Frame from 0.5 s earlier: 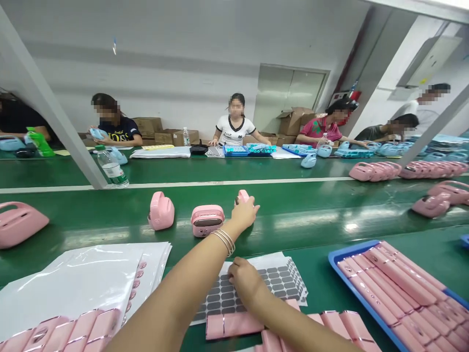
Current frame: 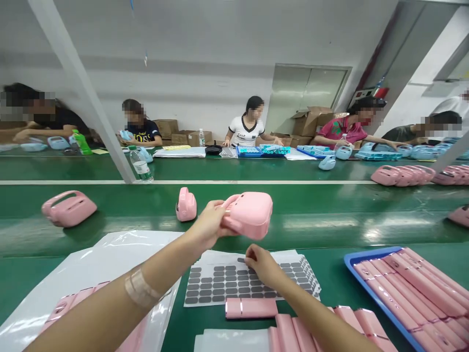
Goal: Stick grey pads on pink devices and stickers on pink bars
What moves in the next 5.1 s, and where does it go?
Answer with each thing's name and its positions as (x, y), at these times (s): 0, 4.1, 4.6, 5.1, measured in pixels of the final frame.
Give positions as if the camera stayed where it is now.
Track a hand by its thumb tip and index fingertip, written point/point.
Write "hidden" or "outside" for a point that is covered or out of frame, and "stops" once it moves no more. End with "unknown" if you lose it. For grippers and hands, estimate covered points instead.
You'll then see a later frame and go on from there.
pink device with handle: (248, 214) outside outside outside
grey oval pad: (242, 260) outside outside outside
grey oval pad: hidden (173, 344) outside outside
right hand: (242, 258)/(244, 260) outside/(175, 348) outside outside

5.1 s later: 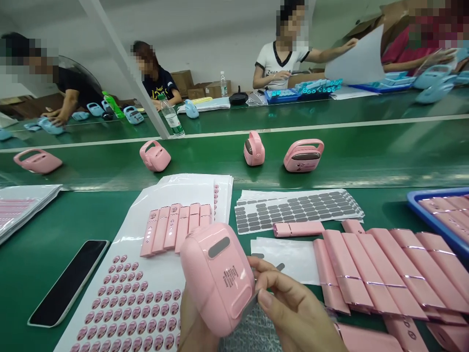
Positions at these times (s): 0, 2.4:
pink device with handle: (218, 278) (238, 273)
grey oval pad: (218, 247) (237, 236)
grey oval pad: (251, 301) (258, 293)
left hand: (208, 251)/(226, 249) (239, 271)/(233, 247)
right hand: (260, 288)/(260, 296) (257, 298)/(254, 243)

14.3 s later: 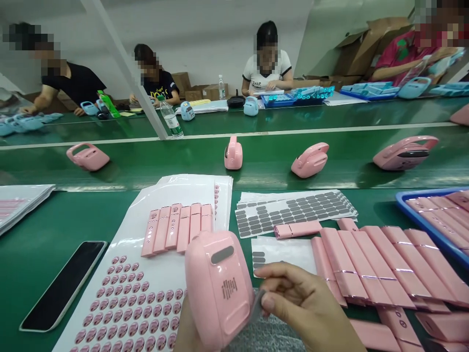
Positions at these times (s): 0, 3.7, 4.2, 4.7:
pink device with handle: (218, 287) (234, 277) (304, 172) (300, 164)
left hand: (211, 248)/(225, 243) (228, 260)/(236, 263) (296, 157)/(289, 157) (299, 150)/(295, 141)
right hand: (259, 293)/(258, 284) (269, 288)/(252, 248) unknown

